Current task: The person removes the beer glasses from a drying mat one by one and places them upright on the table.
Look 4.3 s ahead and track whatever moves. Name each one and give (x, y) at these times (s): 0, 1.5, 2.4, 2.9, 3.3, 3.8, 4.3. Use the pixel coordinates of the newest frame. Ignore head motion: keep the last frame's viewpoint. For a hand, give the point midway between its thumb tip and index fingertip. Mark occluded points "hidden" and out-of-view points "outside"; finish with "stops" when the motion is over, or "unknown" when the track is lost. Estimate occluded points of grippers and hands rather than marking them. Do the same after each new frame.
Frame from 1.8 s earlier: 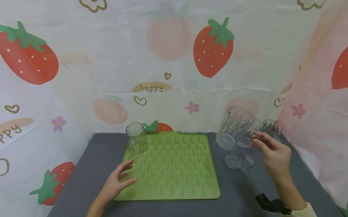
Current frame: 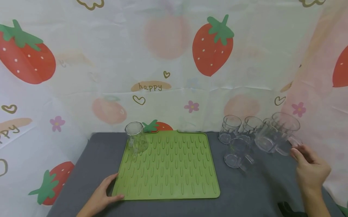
clear beer glass with handle: (276, 133) (262, 152) (257, 152) stops
right hand: (283, 142) (265, 161) (259, 162) (267, 159) (258, 146) (221, 132) (190, 130)

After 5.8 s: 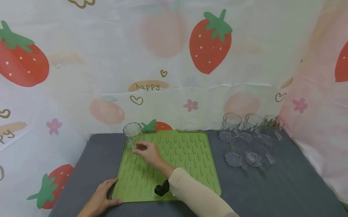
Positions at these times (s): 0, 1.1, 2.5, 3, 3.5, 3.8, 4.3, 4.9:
clear beer glass with handle: (135, 137) (136, 138) (140, 138) (141, 138) (145, 139) (148, 140) (155, 137) (162, 138)
right hand: (134, 145) (130, 147) (145, 140) (148, 139) (152, 140) (156, 140) (164, 139) (172, 140)

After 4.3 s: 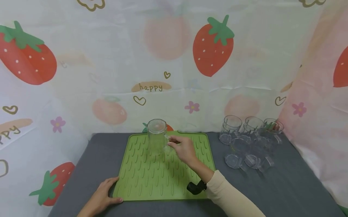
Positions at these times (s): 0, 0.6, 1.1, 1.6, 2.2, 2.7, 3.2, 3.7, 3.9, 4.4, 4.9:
clear beer glass with handle: (157, 137) (164, 138) (175, 137) (185, 140) (188, 141) (189, 141) (190, 138) (188, 139) stops
right hand: (166, 139) (174, 140) (185, 141) (196, 143) (199, 145) (199, 145) (201, 145) stops

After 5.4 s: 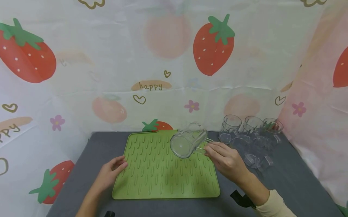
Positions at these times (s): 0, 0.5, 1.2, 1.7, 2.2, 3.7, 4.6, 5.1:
clear beer glass with handle: (188, 140) (187, 141) (184, 142) (182, 143) (181, 145) (179, 145) (177, 152) (179, 155)
left hand: (128, 155) (135, 140) (158, 131) (171, 134) (175, 134) (174, 138) (172, 143) (173, 145)
right hand: (200, 148) (200, 149) (197, 149) (195, 151) (193, 152) (195, 149) (200, 143) (199, 144)

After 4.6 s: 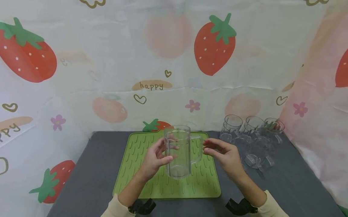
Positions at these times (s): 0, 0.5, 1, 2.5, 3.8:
clear beer glass with handle: (178, 152) (180, 156) (180, 156) (192, 147) (232, 130)
left hand: (172, 143) (174, 145) (174, 147) (175, 149) (141, 158)
right hand: (201, 144) (200, 144) (199, 146) (209, 141) (246, 132)

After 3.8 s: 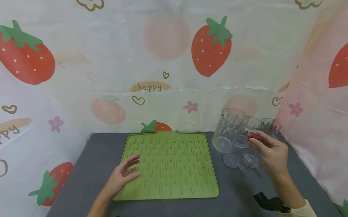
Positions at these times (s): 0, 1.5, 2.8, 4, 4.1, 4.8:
clear beer glass with handle: (229, 130) (266, 125) (292, 132) (287, 149) (285, 151) (279, 156)
left hand: (140, 159) (126, 172) (123, 182) stops
right hand: (243, 132) (278, 132) (301, 140) (293, 155) (290, 157) (278, 162)

